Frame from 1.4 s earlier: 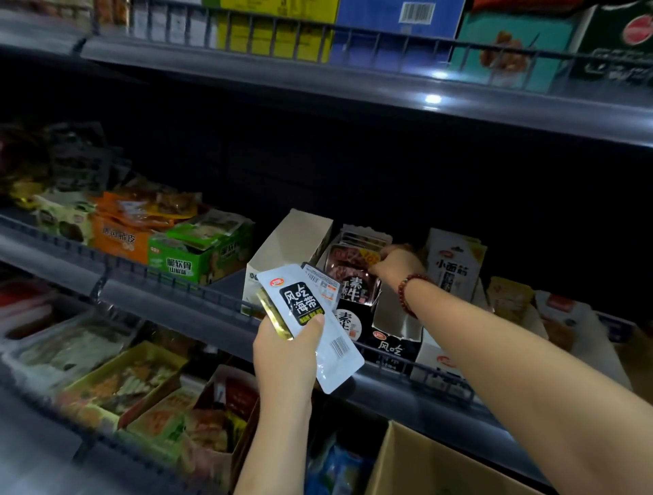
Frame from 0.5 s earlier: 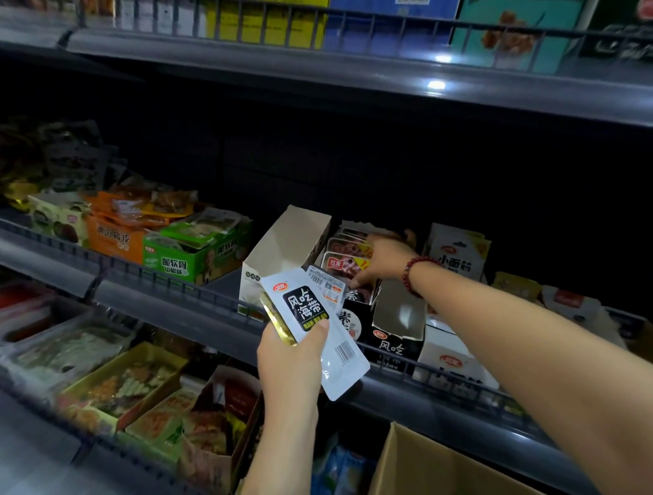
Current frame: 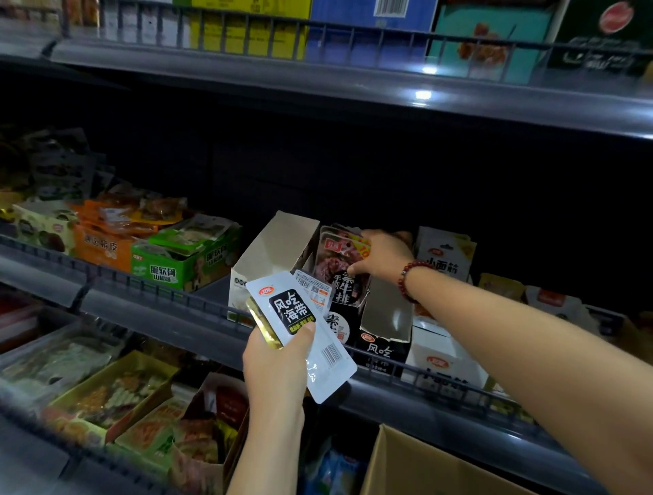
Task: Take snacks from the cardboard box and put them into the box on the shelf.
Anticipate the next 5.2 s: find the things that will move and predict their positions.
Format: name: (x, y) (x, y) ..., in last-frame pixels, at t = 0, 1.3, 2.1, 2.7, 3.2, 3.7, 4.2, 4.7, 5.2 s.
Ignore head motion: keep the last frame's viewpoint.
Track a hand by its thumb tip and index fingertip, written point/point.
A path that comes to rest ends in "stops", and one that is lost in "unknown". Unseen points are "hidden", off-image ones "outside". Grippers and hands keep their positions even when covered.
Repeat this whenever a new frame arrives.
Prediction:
purple and white fish snack packet: (314, 294) (404, 290) (575, 402) outside outside (614, 355) (588, 347) (611, 349) (612, 336)
white seaweed snack packet: (301, 335) (359, 347) (556, 463) outside (628, 411) (632, 416) (637, 424) (646, 427) outside
gold fish snack packet: (264, 325) (322, 348) (486, 413) (588, 462) (577, 369) (581, 384) (582, 390) (585, 385) outside
left hand: (310, 324)/(301, 313) (367, 338)/(364, 321) (585, 462)/(559, 415) outside/(650, 475) (641, 410)/(626, 383) (642, 407)/(627, 386) (643, 413)/(631, 391) outside/(633, 395) outside
right hand: (343, 269)/(358, 230) (444, 265)/(428, 272) (642, 458)/(621, 428) outside outside (641, 328)/(634, 322) (622, 316)/(614, 313) (636, 329)/(626, 321) outside

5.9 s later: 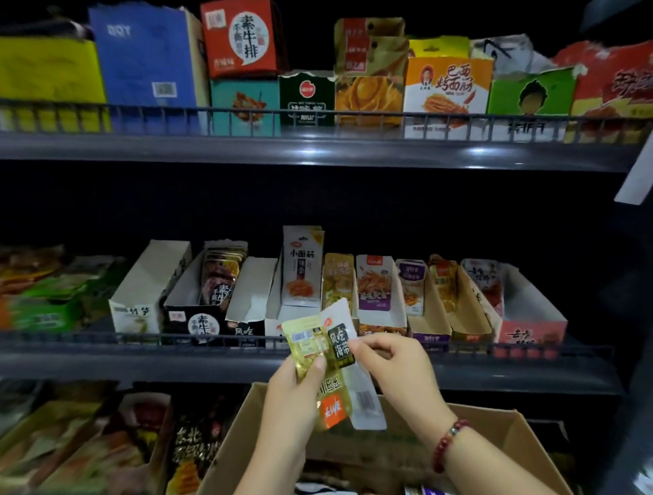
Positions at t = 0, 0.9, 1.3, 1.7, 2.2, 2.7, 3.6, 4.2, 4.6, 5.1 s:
white seaweed snack packet: (352, 365) (274, 302) (271, 255) (263, 271) (264, 280) (261, 268) stops
gold fish snack packet: (316, 369) (225, 323) (215, 325) (225, 324) (233, 327) (251, 319) (365, 306) (403, 321) (450, 268) (452, 288)
left hand: (322, 354)/(331, 347) (237, 316)/(233, 308) (214, 316)/(217, 309) (223, 314)/(222, 308) (230, 319)/(232, 309) (249, 313)/(246, 305) (358, 323)/(339, 286) (390, 297)/(388, 295) (437, 247)/(434, 244) (444, 268)/(445, 262)
right hand: (350, 339)/(343, 344) (267, 281)/(273, 281) (271, 238)/(286, 231) (262, 249)/(268, 248) (271, 248)/(273, 242) (265, 266)/(263, 272) (385, 331)/(373, 297) (426, 337)/(414, 306) (488, 350)/(484, 325) (492, 356)/(479, 337)

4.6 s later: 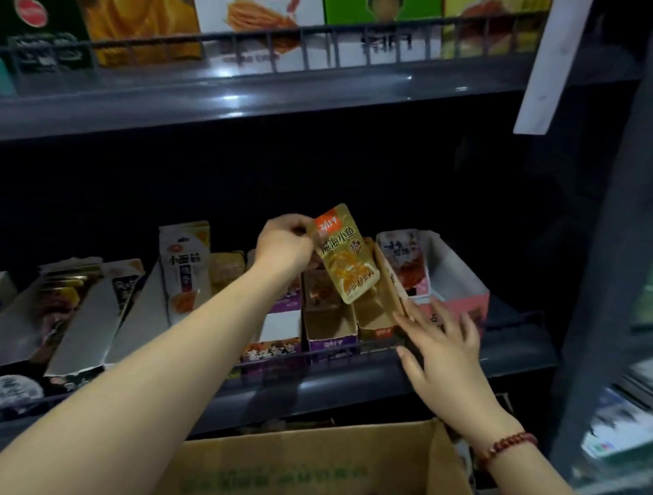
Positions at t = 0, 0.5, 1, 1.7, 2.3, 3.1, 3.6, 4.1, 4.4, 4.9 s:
gold fish snack packet: (343, 253) (365, 271) (361, 276) (361, 270) stops
left hand: (322, 229)/(317, 225) (352, 249)/(355, 241) (343, 256)/(344, 240) (363, 403)/(375, 388) outside outside outside outside outside outside
right hand: (398, 349)/(394, 316) (405, 355)/(392, 330) (405, 356)/(389, 331) (428, 456)/(407, 407) outside/(443, 477) outside/(439, 462) outside/(381, 483) outside outside outside

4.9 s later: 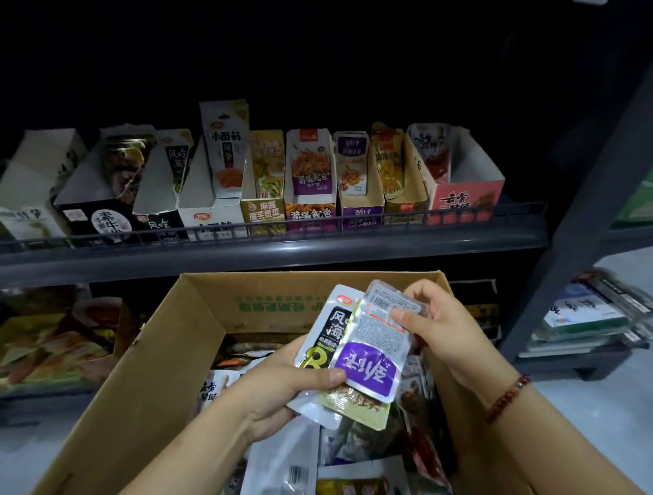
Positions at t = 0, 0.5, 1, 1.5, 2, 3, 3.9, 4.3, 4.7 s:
purple and white fish snack packet: (379, 341) (408, 297) (347, 308) (345, 279) (363, 200) (352, 165) (353, 147) stops
gold fish snack packet: (352, 388) (331, 336) (317, 322) (310, 294) (317, 229) (314, 185) (326, 196) (386, 162) (399, 148)
white seaweed snack packet: (326, 352) (300, 328) (293, 314) (287, 287) (284, 227) (282, 185) (290, 194) (334, 188) (346, 183)
left hand: (348, 391)/(349, 349) (314, 351)/(314, 318) (315, 332)/(318, 304) (318, 319)/(309, 281) (314, 244)/(303, 220) (312, 194)/(299, 174) (321, 205)/(304, 183) (344, 187)/(340, 171) (356, 183)/(353, 169)
right hand: (389, 310)/(400, 309) (435, 272)/(417, 277) (347, 347)/(330, 317) (356, 274)/(371, 213) (375, 180)/(379, 162) (357, 135)/(354, 136) (329, 168)/(327, 165) (398, 132)/(399, 126) (413, 122)/(414, 115)

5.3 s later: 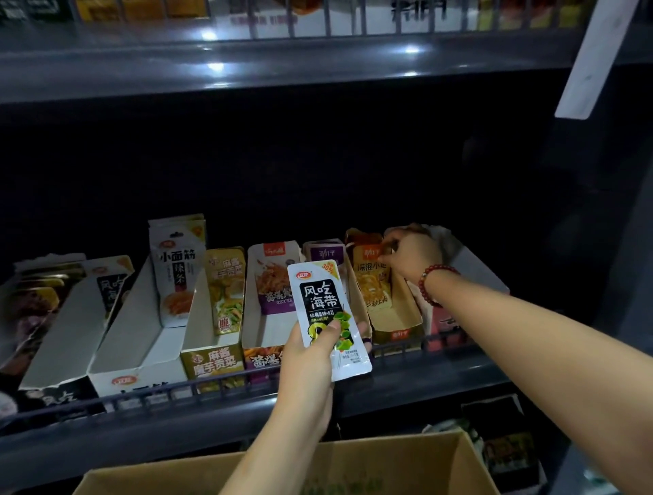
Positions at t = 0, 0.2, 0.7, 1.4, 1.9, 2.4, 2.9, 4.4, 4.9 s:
white seaweed snack packet: (329, 320) (331, 323) (351, 327) (165, 358) (112, 268) (124, 299) (102, 298) stops
left hand: (339, 322)/(335, 301) (341, 324)/(337, 305) (356, 327)/(360, 315) (148, 406)/(143, 389) (74, 415)/(82, 378) (80, 421)/(83, 374) (78, 419)/(75, 366) outside outside
right hand: (377, 253)/(381, 238) (374, 255)/(381, 236) (365, 296)/(361, 309) (178, 318)/(174, 310) (109, 241)/(129, 225) (127, 273)/(126, 261) (110, 278)/(120, 259) outside outside

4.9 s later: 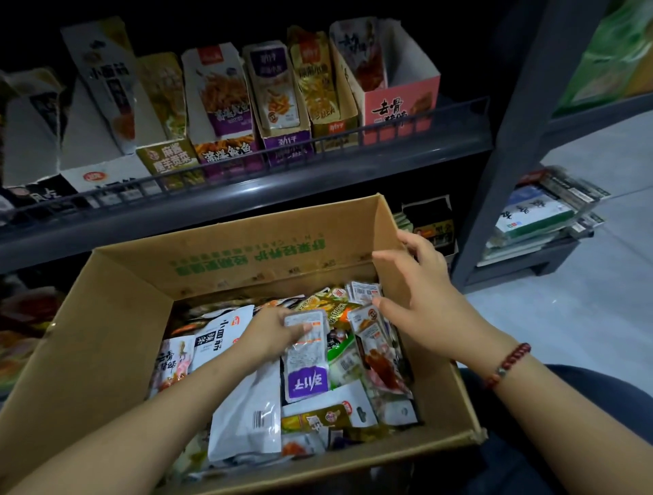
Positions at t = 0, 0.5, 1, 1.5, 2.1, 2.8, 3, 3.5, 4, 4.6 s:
purple and white fish snack packet: (306, 354) (280, 329) (276, 356) (288, 325) (299, 301) (254, 278) (248, 278) (251, 275) (232, 279) (203, 264)
green bamboo shoot packet: hidden (310, 321) (301, 326) (321, 290) (348, 338) (304, 305) (301, 268) (292, 249) (259, 262) (250, 257)
large white snack pouch: (248, 403) (248, 403) (252, 403) (251, 360) (251, 352) (239, 341) (239, 332) (239, 317) (221, 325) (194, 317)
left hand: (310, 323)/(304, 334) (272, 306)/(259, 304) (264, 335)/(254, 323) (272, 308)/(253, 300) (272, 287)/(278, 276) (257, 288)/(262, 270) (253, 286)/(248, 261) (258, 275)/(254, 262) (240, 263)/(246, 248) (219, 252)/(214, 237)
right hand: (370, 294)/(370, 248) (368, 297)/(369, 245) (366, 299)/(368, 243) (314, 307)/(317, 236) (282, 274)/(293, 281) (298, 265)/(300, 268) (319, 257)/(315, 267) (302, 257)/(301, 264) (257, 317)/(234, 280) (242, 297)/(236, 215)

